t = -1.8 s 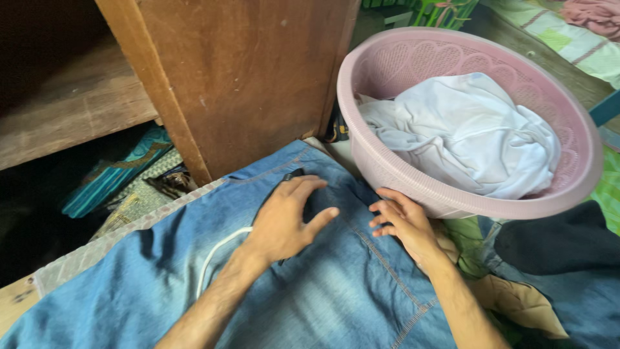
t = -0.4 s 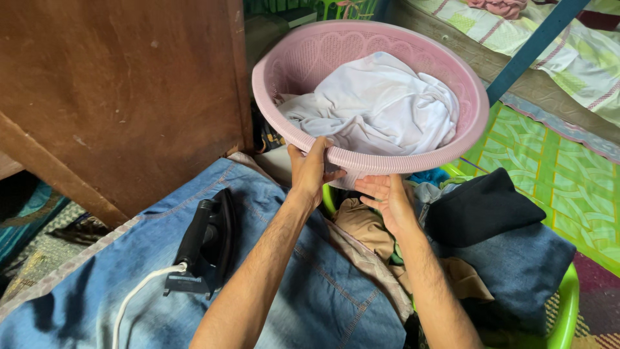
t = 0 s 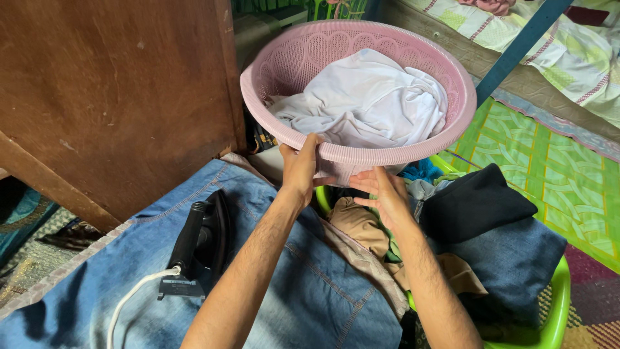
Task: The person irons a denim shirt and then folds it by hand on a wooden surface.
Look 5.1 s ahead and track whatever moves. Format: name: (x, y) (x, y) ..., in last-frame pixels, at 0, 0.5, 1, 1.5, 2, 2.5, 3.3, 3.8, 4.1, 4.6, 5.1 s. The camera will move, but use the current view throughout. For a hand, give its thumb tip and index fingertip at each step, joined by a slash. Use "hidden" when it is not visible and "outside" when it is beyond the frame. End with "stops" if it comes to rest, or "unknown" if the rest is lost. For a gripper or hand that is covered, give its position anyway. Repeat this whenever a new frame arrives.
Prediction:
black electric iron with white cord: (199, 245) (199, 245) (199, 245) (197, 244) (196, 247) (192, 248) (195, 218) (194, 215) (200, 207) (202, 215) (202, 204)
blue denim shirt: (213, 276) (213, 276) (213, 276) (213, 276) (185, 303) (177, 304) (161, 291) stops
left hand: (320, 137)/(304, 140) (301, 136)/(288, 140) (223, 207)/(191, 188) (206, 217)/(181, 206) (204, 219)/(183, 211) (203, 220)/(182, 206) (205, 191)/(188, 182) (207, 193)/(196, 180) (209, 181)/(191, 171) (220, 199)/(209, 186) (213, 178)/(195, 173)
right hand: (378, 164)/(359, 178) (341, 176)/(334, 182) (279, 197)/(289, 189) (283, 181)/(295, 183) (269, 182)/(272, 178) (261, 193)/(277, 195) (256, 188)/(271, 187) (260, 187)/(271, 190) stops

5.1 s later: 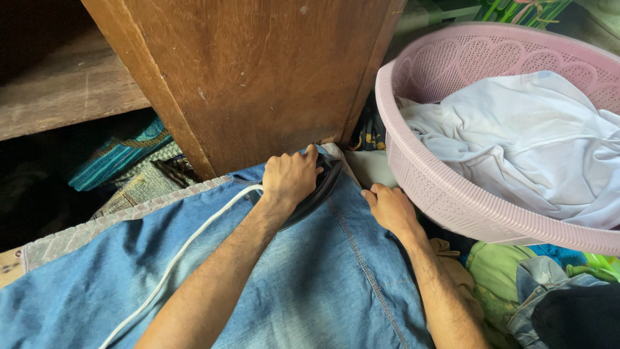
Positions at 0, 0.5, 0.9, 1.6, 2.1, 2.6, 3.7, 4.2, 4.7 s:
black electric iron with white cord: (308, 194) (308, 195) (311, 194) (310, 202) (313, 213) (328, 204) (314, 204) (308, 190) (317, 223)
left hand: (322, 169)/(306, 157) (324, 177)/(314, 158) (328, 179)/(320, 161) (329, 185)/(319, 166) (331, 209)/(326, 192) (351, 190)/(337, 173) (334, 191)/(322, 174) (322, 166)/(302, 159) (338, 220)/(331, 204)
right hand: (364, 192)/(374, 200) (364, 193)/(377, 205) (366, 191)/(379, 202) (381, 216)/(379, 206) (375, 210)/(384, 203) (388, 205)/(391, 199) stops

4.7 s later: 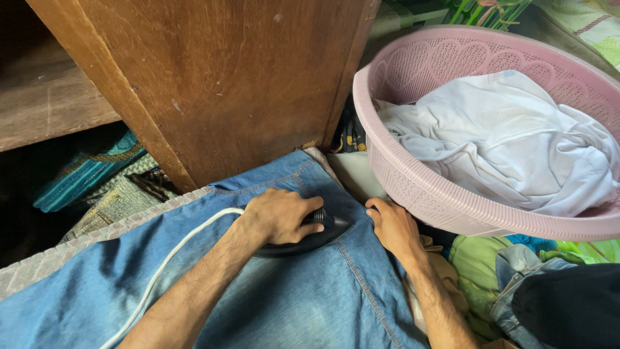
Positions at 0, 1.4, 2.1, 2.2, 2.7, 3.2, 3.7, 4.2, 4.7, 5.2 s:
black electric iron with white cord: (298, 233) (304, 205) (296, 209) (295, 208) (274, 217) (290, 204) (312, 224) (318, 226) (315, 219) (291, 241)
left hand: (320, 230)/(312, 213) (317, 179)/(298, 172) (309, 178)/(288, 168) (307, 175)/(287, 170) (288, 190)/(270, 177) (305, 175)/(285, 165) (332, 220)/(324, 200) (340, 219)/(330, 199) (335, 206)/(321, 190) (312, 227)/(299, 210)

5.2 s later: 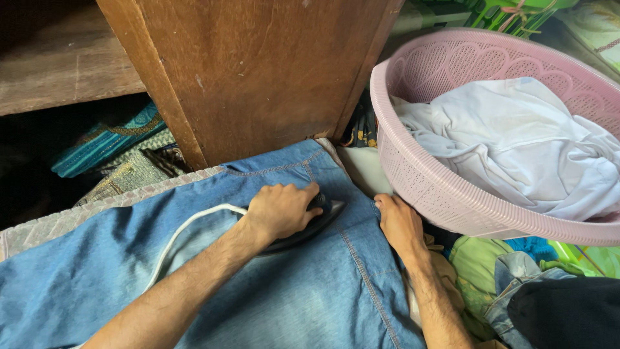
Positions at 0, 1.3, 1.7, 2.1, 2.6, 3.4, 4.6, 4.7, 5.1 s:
black electric iron with white cord: (298, 223) (226, 253) (210, 254) (242, 222) (257, 238) (241, 219) (222, 221) (219, 221) (196, 230)
blue denim shirt: (237, 265) (237, 265) (237, 265) (237, 265) (237, 265) (228, 276) (228, 281) (230, 281) (233, 282)
left hand: (320, 211)/(309, 194) (204, 242)/(203, 217) (113, 271)/(104, 271) outside/(137, 340) (190, 239)/(187, 233) (201, 186)/(192, 185) (139, 224)/(145, 205) (128, 222)/(123, 214) (109, 227)/(96, 224)
right hand: (378, 204)/(377, 199) (277, 247)/(273, 216) (225, 216)/(227, 210) (247, 194)/(253, 156) (245, 215)/(246, 192) (229, 196)/(238, 183) (201, 198)/(223, 179) (199, 199)/(220, 178) (176, 219)/(194, 200)

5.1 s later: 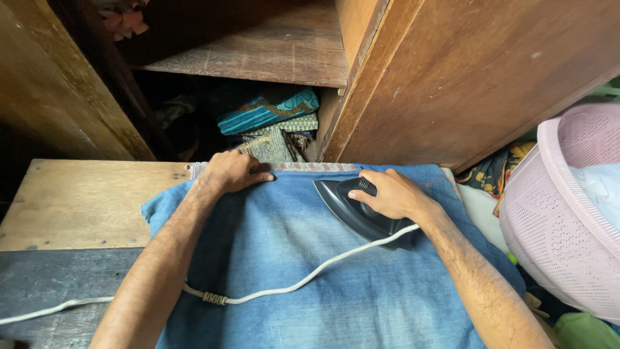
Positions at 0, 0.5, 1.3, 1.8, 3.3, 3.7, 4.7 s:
black electric iron with white cord: (363, 209) (350, 206) (351, 238) (362, 226) (392, 223) (397, 227) (384, 221)
blue denim shirt: (329, 264) (329, 265) (325, 275) (329, 276) (323, 259) (323, 256) (325, 266)
left hand: (273, 179)/(255, 172) (267, 187)/(242, 175) (244, 187)/(227, 165) (273, 246)/(271, 239) (321, 178)/(315, 169) (315, 171)/(306, 167) (313, 220)/(317, 176)
right hand: (350, 194)/(361, 183) (337, 187)/(351, 181) (336, 224)/(350, 217) (349, 207)/(365, 204) (384, 201)/(400, 194) (391, 203)/(408, 191) (375, 214)/(381, 207)

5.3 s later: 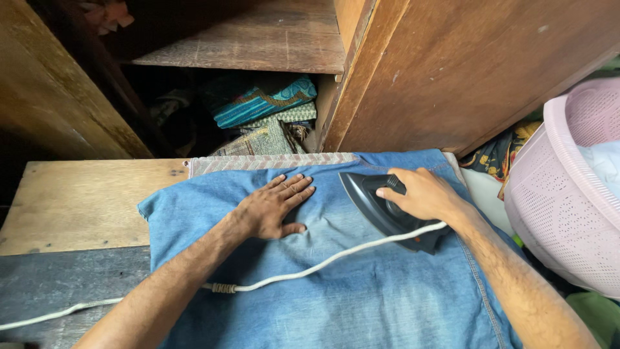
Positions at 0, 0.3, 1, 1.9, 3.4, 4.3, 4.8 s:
black electric iron with white cord: (392, 209) (378, 198) (367, 233) (356, 199) (331, 241) (336, 202) (325, 223)
blue denim shirt: (327, 257) (327, 257) (327, 257) (324, 262) (325, 264) (321, 265) (323, 270)
left hand: (306, 227)/(311, 186) (300, 250)/(310, 192) (293, 257)/(305, 190) (288, 252)/(294, 244) (246, 191)/(231, 170) (263, 253)/(266, 224) (251, 256)/(251, 248)
right hand: (380, 192)/(391, 184) (365, 185)/(378, 181) (360, 233)/(367, 223) (342, 185)/(352, 180) (327, 244)/(342, 234) (321, 191)/(332, 186) (313, 218)/(325, 211)

